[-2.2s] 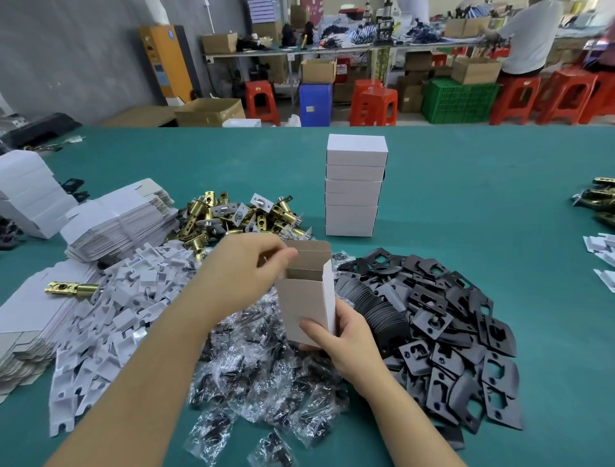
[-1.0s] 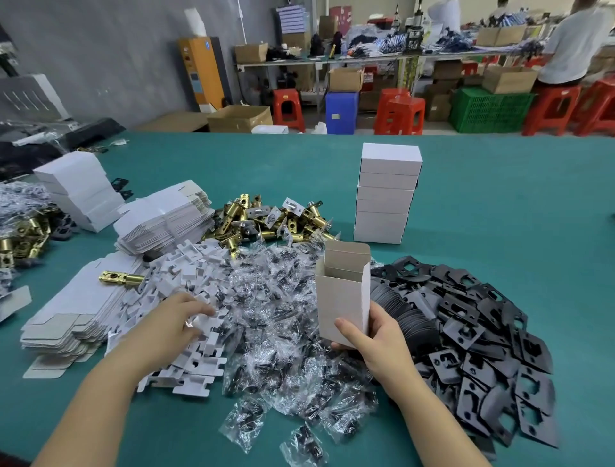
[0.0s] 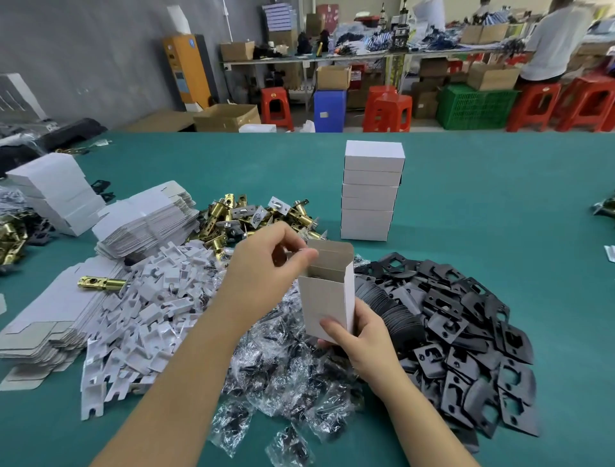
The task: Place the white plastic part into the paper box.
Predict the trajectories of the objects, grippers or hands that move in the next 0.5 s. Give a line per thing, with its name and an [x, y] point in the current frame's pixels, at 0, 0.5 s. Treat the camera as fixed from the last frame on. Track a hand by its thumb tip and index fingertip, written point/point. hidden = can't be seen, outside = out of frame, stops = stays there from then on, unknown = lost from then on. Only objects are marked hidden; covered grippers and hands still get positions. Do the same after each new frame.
white plastic part: [261, 274] [320, 261]
left hand: [313, 252]/[306, 254] [301, 260]/[320, 249]

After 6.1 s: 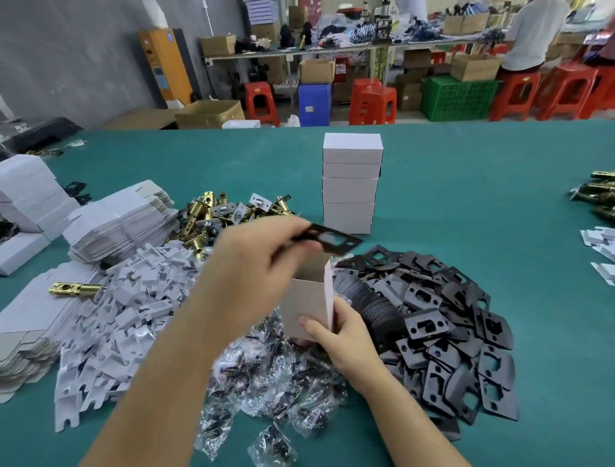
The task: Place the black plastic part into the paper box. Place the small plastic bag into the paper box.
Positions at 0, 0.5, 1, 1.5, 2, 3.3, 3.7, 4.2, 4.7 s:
white paper box: [309, 299] [304, 296] [305, 296] [306, 297] [307, 296] [325, 281] [328, 280] [327, 280] [309, 292]
black plastic plate: [329, 239] [297, 272] [302, 277] hidden hidden hidden hidden hidden hidden
small plastic bag of screws: hidden hidden hidden hidden hidden hidden hidden [259, 284] [281, 245]
left hand: [311, 243]/[319, 236] [280, 256]/[290, 257] [291, 262]/[303, 269] [279, 280]/[289, 298] [283, 265]/[304, 268] [266, 303]/[271, 303] [279, 302]/[272, 283] [267, 274]/[267, 281] [261, 248]/[267, 246]
right hand: [301, 320]/[304, 302] [302, 322]/[300, 297] [302, 321]/[300, 298] [300, 322]/[300, 300] [301, 320]/[301, 295] [317, 300]/[321, 282] [317, 299]/[323, 282] [318, 300]/[322, 282] [305, 310]/[307, 289]

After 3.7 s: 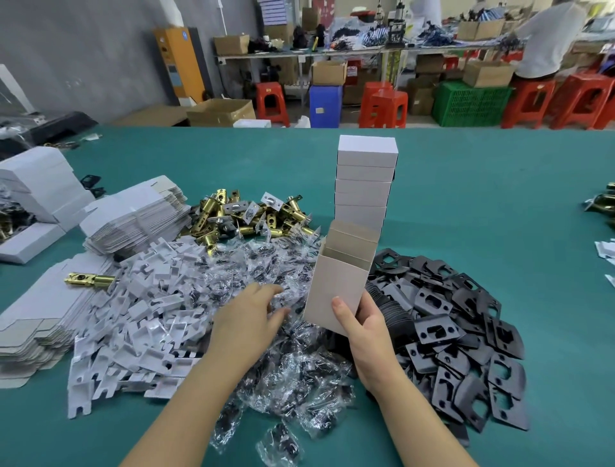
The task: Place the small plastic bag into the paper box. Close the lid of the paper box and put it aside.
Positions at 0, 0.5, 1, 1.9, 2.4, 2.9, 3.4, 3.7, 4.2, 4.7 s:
white paper box: [340, 281] [338, 281] [320, 292] [321, 295] [321, 293] [317, 298] [322, 302] [324, 302] [322, 304] [322, 307]
small plastic bag of screws: hidden [271, 282] [297, 244] [324, 274] hidden hidden hidden hidden hidden hidden
left hand: [289, 301]/[283, 282] [279, 272]/[279, 280] [277, 246]/[283, 245] [316, 266]/[317, 260] [330, 289]/[332, 291] [292, 281]/[309, 261] [294, 269]/[313, 261] [299, 270]/[311, 261] [304, 281]/[316, 254] [306, 279]/[325, 264]
right hand: [329, 299]/[335, 283] [329, 301]/[333, 283] [316, 310]/[319, 289] [315, 311]/[315, 290] [311, 317]/[312, 303] [315, 315]/[340, 275] [327, 311]/[336, 282] [328, 313]/[337, 282] [328, 315]/[336, 284] [326, 311]/[340, 275]

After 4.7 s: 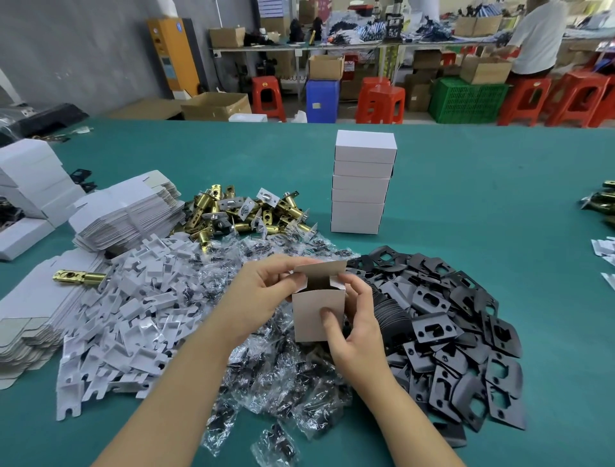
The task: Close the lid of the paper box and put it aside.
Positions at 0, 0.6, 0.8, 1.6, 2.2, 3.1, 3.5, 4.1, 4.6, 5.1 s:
white paper box: [319, 306] [321, 310] [321, 311] [323, 315] [324, 318] [326, 318] [326, 320] [327, 322] [342, 321] [333, 315]
left hand: [303, 277]/[322, 262] [318, 295]/[327, 273] [317, 299]/[326, 272] [322, 298]/[331, 271] [327, 297]/[338, 277] [309, 299]/[326, 281] [313, 302]/[332, 282] [314, 313]/[332, 290] [331, 316]/[341, 285] [333, 312]/[348, 278]
right hand: [324, 310]/[337, 274] [338, 309]/[335, 280] [343, 301]/[336, 274] [344, 294]/[339, 275] [346, 295]/[341, 281] [347, 296]/[341, 283] [350, 298]/[341, 278] [352, 298]/[334, 286] [348, 298]/[337, 275] [347, 288]/[323, 279]

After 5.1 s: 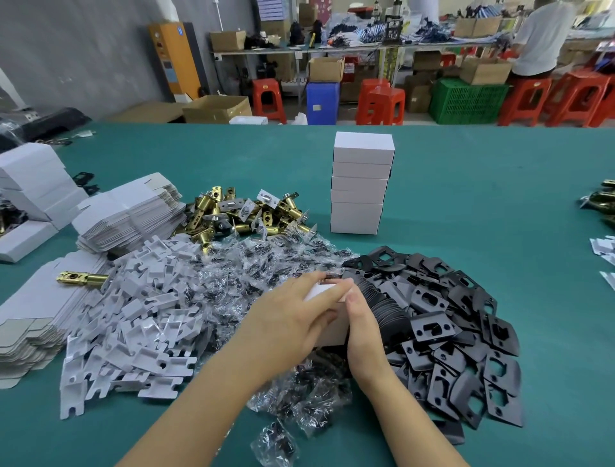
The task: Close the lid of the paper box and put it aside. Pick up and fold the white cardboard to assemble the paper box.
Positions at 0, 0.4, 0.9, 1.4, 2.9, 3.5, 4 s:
white paper box: [332, 314] [300, 285] [317, 290] [346, 281] [398, 222] stops
left hand: [332, 311]/[346, 278] [290, 269]/[275, 238] [305, 283]/[293, 256] [294, 264]/[288, 244] [297, 272]/[289, 258] [290, 267]/[294, 256] [109, 236]/[123, 227]
right hand: [346, 287]/[322, 279] [292, 328]/[322, 273] [316, 325]/[325, 278] [326, 308]/[360, 258] [415, 236]/[402, 216] [279, 316]/[287, 275] [279, 318]/[289, 286]

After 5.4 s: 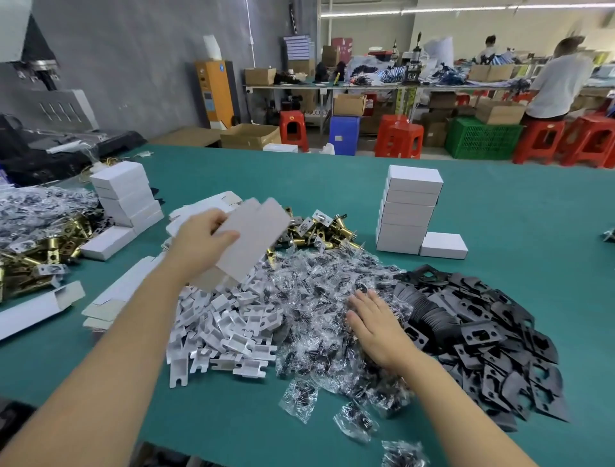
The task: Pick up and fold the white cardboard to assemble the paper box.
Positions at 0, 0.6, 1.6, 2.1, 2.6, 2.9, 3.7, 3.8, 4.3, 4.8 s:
white cardboard box blank: [244, 243] [399, 285] [428, 315] [425, 320] [423, 317] [410, 318] [393, 315] [390, 315] [386, 326] [390, 325]
left hand: [236, 232]/[234, 230] [401, 282]/[376, 253] [421, 306]/[423, 268] [427, 275]/[400, 293] [429, 290]/[408, 278] [406, 289]/[396, 279] [386, 288]/[382, 281] [389, 290]/[381, 281] [390, 298]/[378, 290] [377, 288]/[382, 279]
right hand: [346, 311]/[349, 292] [410, 277]/[376, 273] [451, 278]/[400, 284] unknown

